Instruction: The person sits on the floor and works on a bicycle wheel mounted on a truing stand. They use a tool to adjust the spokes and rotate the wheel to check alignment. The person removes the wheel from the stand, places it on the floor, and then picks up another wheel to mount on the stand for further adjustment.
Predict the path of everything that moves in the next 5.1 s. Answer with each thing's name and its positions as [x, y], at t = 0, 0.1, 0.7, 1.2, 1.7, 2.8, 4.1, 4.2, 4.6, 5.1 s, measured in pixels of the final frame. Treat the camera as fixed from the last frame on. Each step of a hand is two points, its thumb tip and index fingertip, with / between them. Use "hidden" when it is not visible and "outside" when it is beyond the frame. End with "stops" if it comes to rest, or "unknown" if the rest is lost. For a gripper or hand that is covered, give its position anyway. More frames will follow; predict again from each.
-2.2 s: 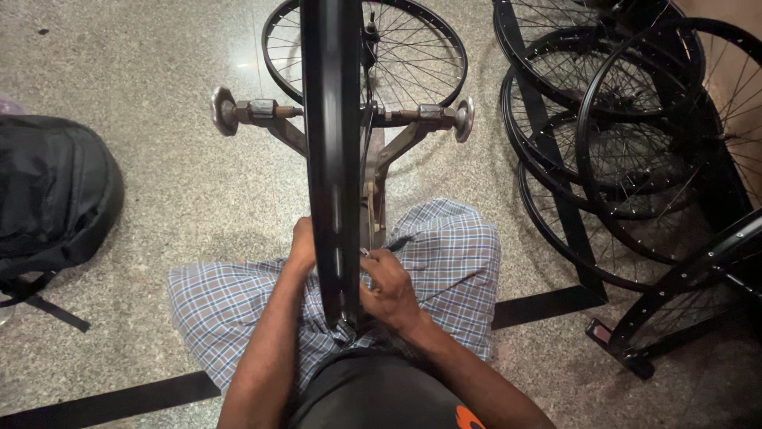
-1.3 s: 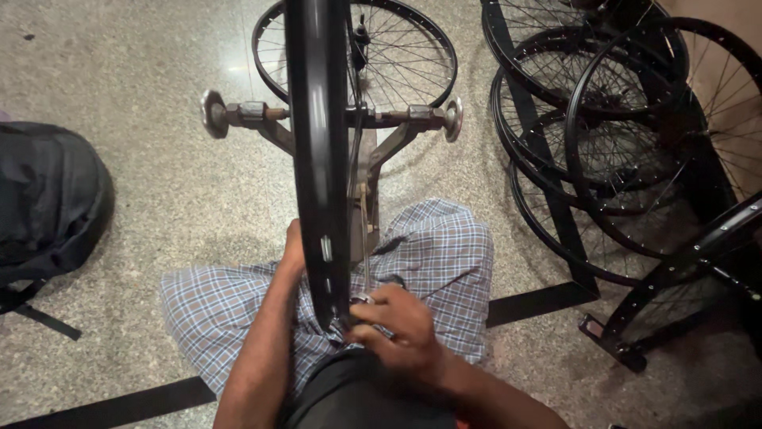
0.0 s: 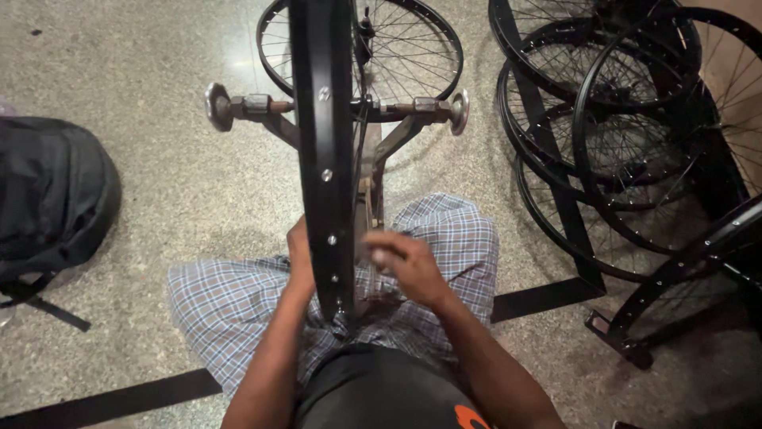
metal ring spoke wrench: [371, 253] [375, 223] [364, 239] [360, 256] [362, 294] [389, 230] [356, 250] [358, 249] [363, 255] [365, 277]
left hand: [330, 226]/[332, 221] [337, 235]/[341, 231] [355, 245]/[350, 247] [359, 253]/[337, 255] [348, 287]/[354, 283] [361, 235]/[350, 228] [349, 258]/[348, 250] [350, 258]/[350, 249] [359, 257]/[346, 251] [357, 272]/[356, 273]
right hand: [377, 255]/[367, 246] [377, 231]/[374, 216] [356, 242]/[354, 236] [359, 263]/[354, 248] [363, 312]/[362, 301] [389, 236]/[385, 215] [348, 260]/[346, 238] [353, 260]/[348, 241] [362, 260]/[356, 249] [362, 282]/[360, 282]

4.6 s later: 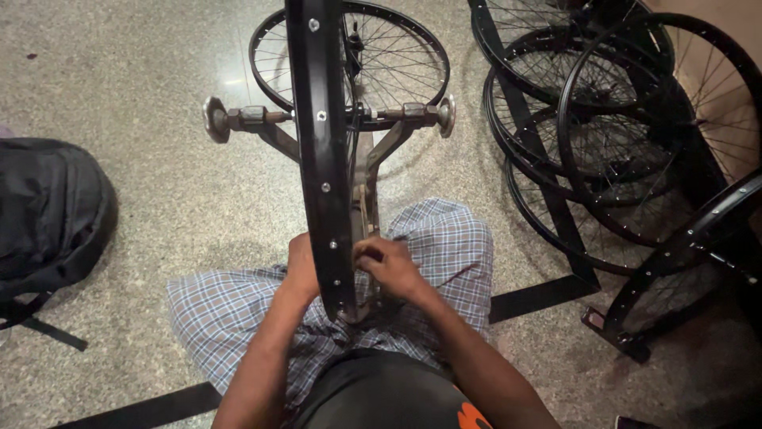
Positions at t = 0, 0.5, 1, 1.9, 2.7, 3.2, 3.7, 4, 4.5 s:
metal ring spoke wrench: [361, 255] [363, 276] [366, 241] [398, 214] [386, 222] [388, 221] [386, 222] [397, 218] hidden
left hand: [356, 257]/[344, 252] [355, 270]/[354, 272] [323, 217]/[319, 203] [313, 244]/[316, 249] [314, 254]/[317, 257] [311, 270]/[310, 267] [319, 280]/[319, 275] [320, 274]/[320, 268] [274, 84]/[285, 72]
right hand: [360, 261]/[354, 250] [361, 281]/[358, 281] [351, 245]/[352, 236] [399, 215]/[401, 201] [390, 223]/[390, 210] [391, 223]/[390, 211] [388, 221]/[389, 209] [394, 223]/[391, 210] [386, 233]/[384, 227]

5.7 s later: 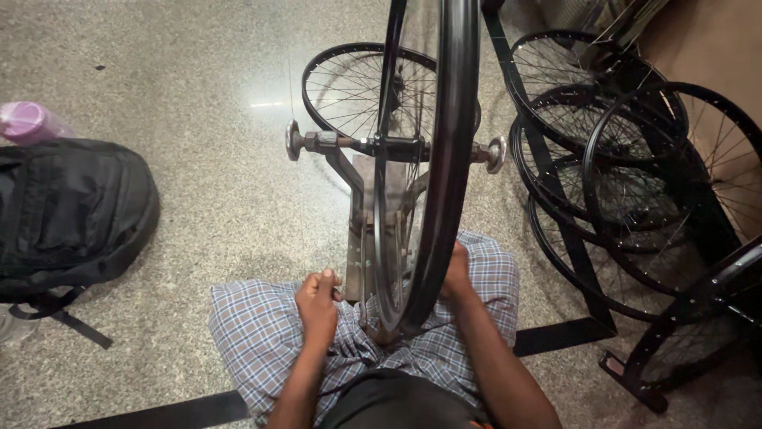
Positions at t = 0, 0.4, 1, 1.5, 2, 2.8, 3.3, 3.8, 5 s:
black spoked bicycle wheel: [423, 151] [412, 149] [423, 139] [419, 146] [419, 146] [406, 150] [409, 142] [403, 144] [398, 153]
metal ring spoke wrench: hidden [504, 183] [474, 157] [472, 163] [456, 183] hidden hidden hidden [474, 243]
left hand: [328, 270]/[337, 283] [425, 326]/[363, 256] [428, 294]/[400, 258] [341, 155]/[319, 139] [321, 124]/[310, 143] [278, 53]/[285, 84] [295, 144]/[280, 118] [265, 126]/[293, 161] [388, 198]/[393, 179]
right hand: [434, 242]/[430, 239] [493, 160]/[495, 157] [473, 135]/[475, 128] [476, 139]/[472, 133] [451, 166]/[461, 155] [403, 182]/[396, 183] [394, 181]/[394, 177] [406, 177]/[393, 176] [462, 217]/[472, 192]

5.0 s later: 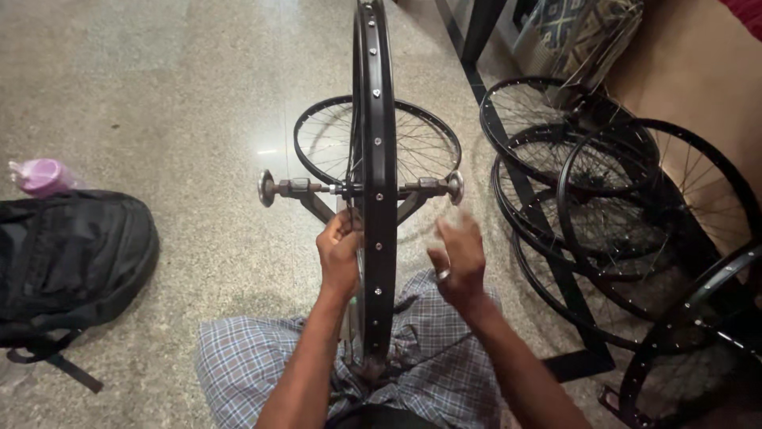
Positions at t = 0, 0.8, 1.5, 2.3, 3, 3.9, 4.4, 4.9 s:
black spoked bicycle wheel: [371, 191] [100, 344] [99, 235] [244, 175] [331, 140] stops
black spoked bicycle wheel: [718, 334] [718, 334] [718, 334] [718, 334] [718, 334] [726, 310] outside [748, 251]
metal ring spoke wrench: [443, 275] [470, 252] [478, 301] [485, 340] [615, 386] hidden hidden hidden
left hand: [360, 235]/[364, 217] [104, 420]/[118, 348] [129, 246]/[95, 252] [259, 183]/[238, 182] [302, 146]/[299, 137] [326, 211]/[327, 210] [338, 255]/[338, 257] [631, 301]/[602, 238]
right hand: [429, 250]/[439, 225] [464, 224]/[454, 217] [474, 277]/[467, 280] [480, 314]/[477, 308] [518, 319]/[504, 314] [742, 314]/[716, 309] outside/[755, 273] [740, 256]/[699, 236]

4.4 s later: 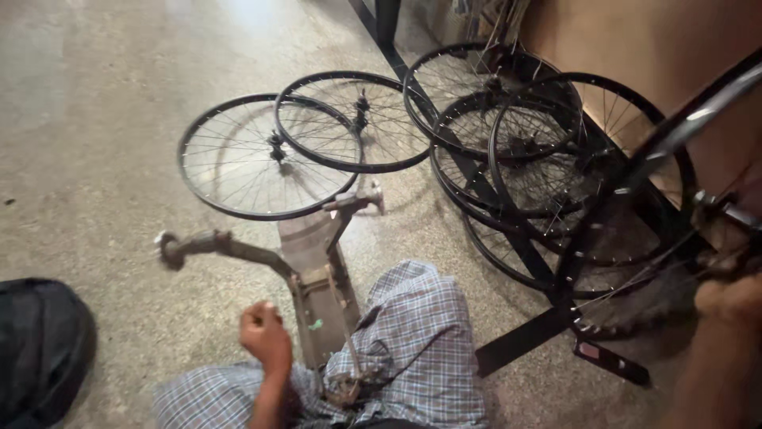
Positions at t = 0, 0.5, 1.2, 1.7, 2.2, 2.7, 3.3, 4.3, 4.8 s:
black spoked bicycle wheel: [720, 214] [689, 207] [479, 228] [356, 249] [307, 262] [241, 286] [247, 268] [260, 262] [248, 274]
metal ring spoke wrench: hidden hidden [513, 261] [396, 262] [361, 271] [317, 279] [310, 267] [312, 264] [302, 274]
left hand: [268, 304]/[268, 306] [579, 348]/[532, 259] [459, 326]/[431, 273] [317, 277]/[305, 266] [268, 283]/[260, 272] [198, 304]/[198, 304] [102, 310]/[104, 315] [44, 311]/[102, 304] [85, 271]/[94, 256]
right hand: [729, 216]/[697, 214] [682, 210]/[637, 193] [515, 230]/[486, 225] [385, 251]/[363, 251] [352, 255]/[338, 260] [305, 262]/[292, 273] [298, 254]/[285, 267] [284, 263]/[274, 263] [284, 265]/[272, 268]

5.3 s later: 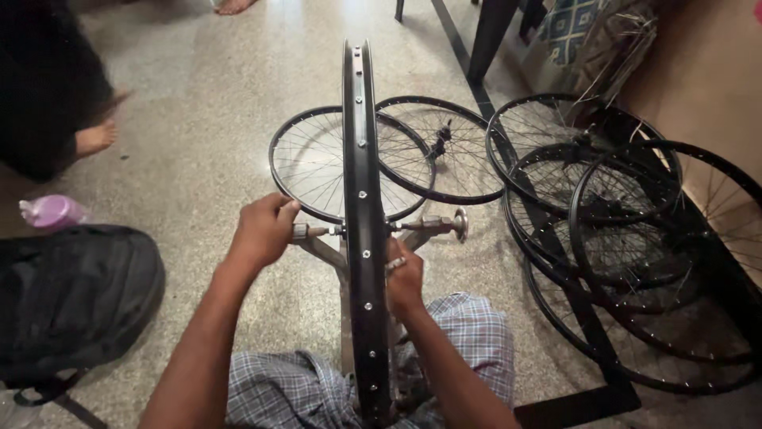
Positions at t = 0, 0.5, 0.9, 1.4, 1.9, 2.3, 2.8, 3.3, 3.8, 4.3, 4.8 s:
black spoked bicycle wheel: [367, 229] [377, 232] [377, 232] [377, 232] [377, 232] [377, 232] [362, 242] [356, 221] [345, 214] [348, 215] [352, 214]
metal ring spoke wrench: [395, 263] [463, 245] [456, 191] [457, 265] [468, 256] [460, 223] [427, 284] [418, 286] [416, 283] [417, 286] [417, 279]
left hand: [297, 197]/[295, 203] [289, 200]/[291, 195] [281, 189]/[284, 184] [304, 201]/[301, 209] [311, 204]/[306, 209] [311, 214]/[297, 207] [304, 127]/[345, 122] [330, 334]/[346, 345] [362, 393]/[355, 372] [363, 385]/[362, 367] [360, 383]/[356, 364]
right hand: [392, 241]/[377, 245] [447, 224]/[456, 207] [450, 183]/[436, 199] [450, 238]/[452, 232] [453, 229]/[458, 224] [452, 211]/[458, 232] [429, 282]/[421, 274] [418, 280]/[412, 273] [415, 278]/[410, 270] [415, 278]/[411, 272] [422, 274]/[417, 266]

